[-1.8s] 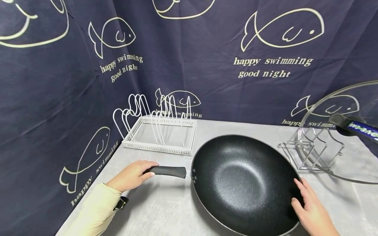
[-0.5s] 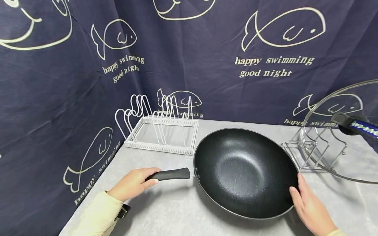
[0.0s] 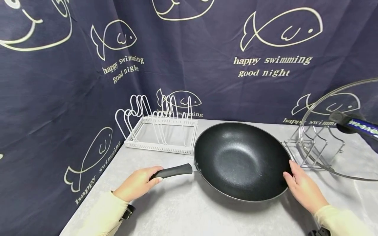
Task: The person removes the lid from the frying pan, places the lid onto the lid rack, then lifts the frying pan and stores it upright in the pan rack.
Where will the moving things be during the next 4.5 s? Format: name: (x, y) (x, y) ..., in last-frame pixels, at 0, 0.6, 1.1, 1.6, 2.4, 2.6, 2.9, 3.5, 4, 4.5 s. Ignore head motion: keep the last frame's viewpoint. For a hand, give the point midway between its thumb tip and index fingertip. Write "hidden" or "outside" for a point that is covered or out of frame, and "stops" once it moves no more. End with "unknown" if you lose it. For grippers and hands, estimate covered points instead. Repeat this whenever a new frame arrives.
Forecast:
black frying pan: (240, 162) (240, 162) (240, 162) (241, 160) (241, 153) (242, 152) (242, 152) (237, 142) (238, 141) (236, 138)
left hand: (166, 175) (166, 176) (167, 176) (169, 179) (181, 181) (183, 180) (185, 183) (196, 191) (207, 195) (232, 196)
right hand: (292, 167) (280, 199) (271, 203) (277, 197) (279, 184) (270, 186) (266, 185) (270, 167) (257, 169) (262, 164)

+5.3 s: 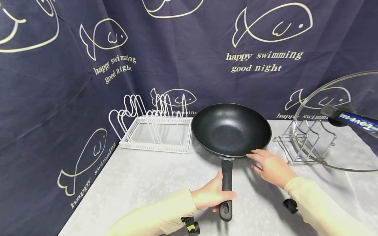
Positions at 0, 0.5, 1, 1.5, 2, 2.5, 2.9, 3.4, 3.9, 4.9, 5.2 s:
left hand: (239, 187) (238, 179) (233, 167) (237, 163) (239, 164) (241, 167) (241, 167) (242, 165) (242, 163) (242, 167) (241, 168)
right hand: (254, 162) (249, 173) (232, 192) (227, 197) (224, 193) (223, 186) (222, 189) (223, 192) (223, 194) (223, 195) (222, 198)

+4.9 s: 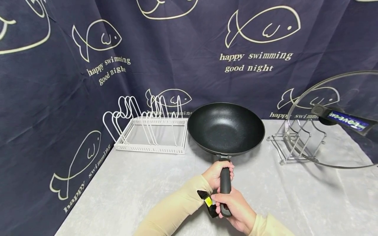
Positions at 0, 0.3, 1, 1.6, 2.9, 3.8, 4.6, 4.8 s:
left hand: (236, 167) (236, 167) (235, 167) (235, 169) (234, 173) stops
right hand: (218, 195) (217, 197) (216, 199) (217, 201) (217, 210) (215, 211) stops

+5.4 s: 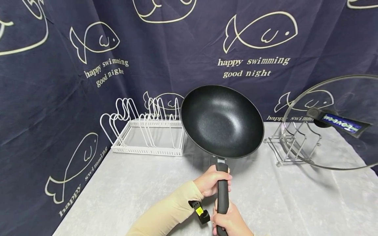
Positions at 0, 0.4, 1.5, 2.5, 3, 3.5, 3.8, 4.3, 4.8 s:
black frying pan: (222, 125) (220, 119) (208, 105) (205, 94) (203, 88) (206, 85) (208, 81) (210, 77) (211, 79)
left hand: (234, 178) (234, 177) (227, 170) (223, 166) (222, 164) (221, 163) (218, 165) (216, 159) (213, 159)
right hand: (217, 216) (218, 219) (213, 213) (213, 199) (211, 203) (208, 202) (205, 203) (201, 201) (198, 200)

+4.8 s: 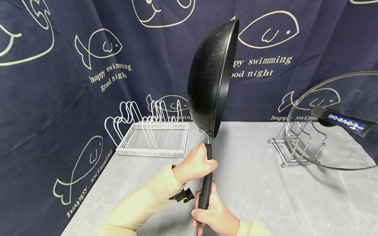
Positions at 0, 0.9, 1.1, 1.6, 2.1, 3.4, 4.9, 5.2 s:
black frying pan: (211, 81) (196, 76) (190, 74) (174, 69) (172, 68) (150, 76) (157, 83) (161, 85)
left hand: (214, 161) (204, 159) (200, 158) (191, 156) (187, 156) (174, 159) (177, 151) (178, 151)
right hand: (200, 201) (192, 201) (189, 202) (182, 199) (179, 200) (171, 204) (173, 193) (174, 194)

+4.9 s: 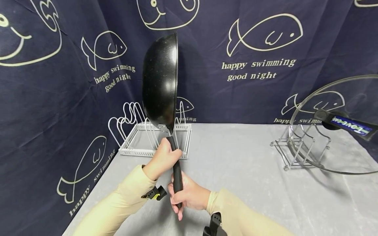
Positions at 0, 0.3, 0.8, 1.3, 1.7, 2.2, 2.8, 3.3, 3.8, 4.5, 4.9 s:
black frying pan: (161, 85) (165, 86) (169, 90) (169, 90) (168, 92) (172, 99) (175, 105) (176, 110) (176, 114) stops
left hand: (179, 151) (180, 152) (183, 153) (183, 154) (182, 155) (184, 160) (185, 164) (186, 167) stops
right hand: (175, 194) (176, 195) (177, 196) (176, 196) (177, 198) (177, 202) (176, 206) (177, 209) (178, 211) (179, 206) (179, 205)

